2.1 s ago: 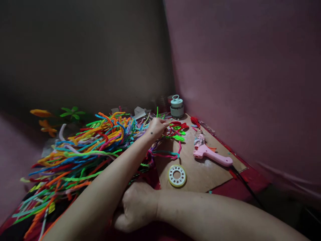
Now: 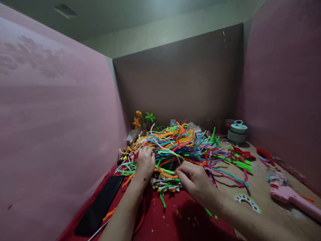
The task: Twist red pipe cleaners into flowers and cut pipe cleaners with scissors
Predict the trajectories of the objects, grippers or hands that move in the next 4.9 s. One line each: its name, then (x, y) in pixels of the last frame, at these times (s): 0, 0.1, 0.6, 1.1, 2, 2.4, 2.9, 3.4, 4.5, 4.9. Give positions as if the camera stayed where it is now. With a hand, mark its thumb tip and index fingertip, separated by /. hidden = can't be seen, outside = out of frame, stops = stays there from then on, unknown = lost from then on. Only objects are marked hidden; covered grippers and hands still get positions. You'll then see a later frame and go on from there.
long red pipe cleaner: hidden hidden hidden hidden (167, 87) (201, 93) (204, 148) (203, 160) (202, 176) (210, 181)
left hand: (153, 153)/(157, 150) (153, 155)/(157, 151) (148, 155)/(153, 145) (164, 146)/(163, 137) (162, 146)/(160, 141) (173, 143)/(171, 135) (177, 148)/(179, 148) (170, 153)/(172, 153) (166, 154)/(161, 151) (207, 185)/(210, 180)
right hand: (178, 169)/(178, 178) (169, 152)/(165, 155) (168, 137)/(167, 137) (163, 139)/(163, 139) (183, 97)/(182, 96) (192, 122)/(192, 121) (197, 150)/(198, 149) (216, 149)/(222, 151) (224, 162)/(229, 168) (225, 163)/(235, 171)

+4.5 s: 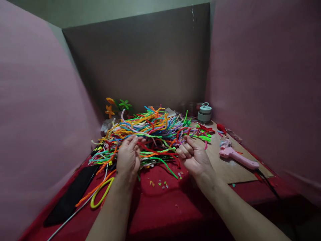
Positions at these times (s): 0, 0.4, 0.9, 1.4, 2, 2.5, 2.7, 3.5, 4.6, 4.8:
long red pipe cleaner: (168, 150) (175, 154) (177, 156) (169, 147) (169, 146) (163, 144) (162, 151) (165, 147) (161, 146) (158, 143)
left hand: (136, 137)/(132, 135) (172, 157)/(175, 153) (177, 159)/(172, 166) (149, 148)/(145, 154) (142, 145)/(141, 137) (129, 139)/(131, 136) (129, 141)/(130, 138) (137, 137)/(142, 136) (160, 139)/(164, 140) (158, 141)/(161, 141)
right hand: (186, 137)/(188, 140) (189, 138)/(193, 142) (189, 131)/(196, 140) (194, 126)/(195, 125) (194, 128)/(198, 132) (189, 133)/(194, 136) (188, 134)/(194, 140) (184, 135)/(186, 131) (162, 156)/(161, 163) (162, 158)/(166, 167)

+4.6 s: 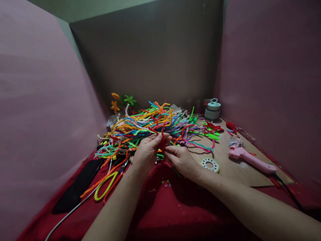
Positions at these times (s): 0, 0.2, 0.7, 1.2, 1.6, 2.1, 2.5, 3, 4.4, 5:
long red pipe cleaner: (164, 143) (160, 139) (158, 147) (158, 149) (157, 149) (159, 137) (160, 137) (160, 136) (162, 137) (163, 138)
left hand: (163, 135)/(167, 136) (161, 137)/(165, 137) (155, 133)/(156, 134) (147, 119)/(150, 125) (145, 123)/(150, 127) (169, 142)/(171, 144) (169, 142)/(171, 143) (169, 142)/(169, 142) (169, 143)/(163, 149) (169, 141)/(165, 146)
right hand: (165, 153)/(163, 160) (165, 155)/(169, 165) (162, 159)/(164, 165) (163, 154)/(159, 157) (162, 157)/(159, 160) (170, 146)/(167, 147) (167, 149)/(168, 152) (169, 146)/(167, 150) (167, 151)/(168, 153) (169, 149)/(171, 152)

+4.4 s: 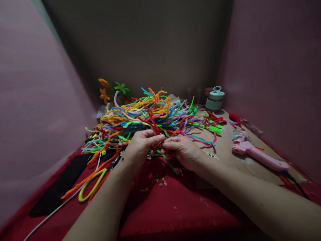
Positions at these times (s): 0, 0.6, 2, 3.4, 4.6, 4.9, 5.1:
long red pipe cleaner: (156, 130) (158, 131) (159, 137) (164, 131) (165, 132) (164, 138) (162, 141)
left hand: (165, 137)/(158, 143) (164, 134)/(160, 140) (163, 144)/(155, 148) (164, 139)/(161, 143) (162, 142)/(160, 148) stops
right hand: (162, 146)/(163, 148) (164, 144)/(167, 148) (166, 146)/(164, 153) (165, 142)/(168, 146) (167, 143)/(164, 146) (168, 138)/(162, 139) (166, 141)/(162, 144)

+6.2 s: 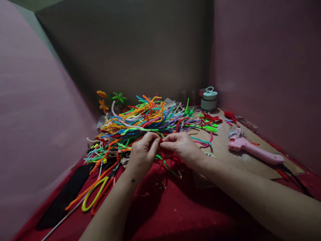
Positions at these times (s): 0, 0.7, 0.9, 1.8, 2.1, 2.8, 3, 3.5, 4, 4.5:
long red pipe cleaner: (161, 145) (161, 143) (161, 145) (160, 147) (160, 147) (160, 155) (159, 158) (167, 134) (173, 138) (170, 137)
left hand: (160, 140)/(161, 143) (159, 140)/(160, 143) (160, 142)/(160, 144) (160, 142)/(158, 147) (158, 140)/(159, 145) (162, 141)/(160, 146) (163, 142)/(161, 146) (168, 146)/(169, 146) (173, 147)/(169, 151) (175, 145)/(175, 144)
right hand: (160, 145)/(162, 149) (160, 150)/(161, 156) (160, 152)/(160, 160) (157, 154)/(159, 162) (160, 154)/(161, 162) (158, 153)/(161, 163) (158, 154)/(160, 160) (163, 138)/(161, 139) unknown

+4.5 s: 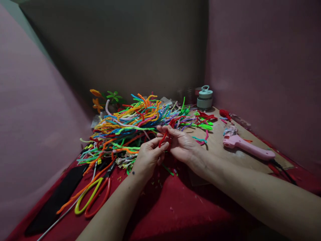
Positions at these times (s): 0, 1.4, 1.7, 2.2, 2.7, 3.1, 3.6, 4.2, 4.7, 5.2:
long red pipe cleaner: (166, 136) (161, 138) (158, 139) (159, 141) (157, 143) (158, 142) (156, 140) (158, 138) (160, 139) (162, 139)
left hand: (171, 144)/(171, 142) (160, 144)/(164, 143) (156, 140)/(158, 140) (157, 143)/(157, 148) (155, 147)/(155, 151) (157, 147)/(157, 151) (155, 142)/(151, 135) (161, 146)/(156, 148) (162, 148)/(161, 139) (161, 152)/(161, 148)
right hand: (166, 128)/(165, 127) (162, 141)/(165, 143) (161, 143)/(164, 144) (157, 144)/(161, 146) (160, 148)/(161, 152) (161, 150)/(159, 152) (157, 143)/(159, 144) (157, 143)/(158, 145) (160, 141)/(161, 142) (161, 139)/(162, 141)

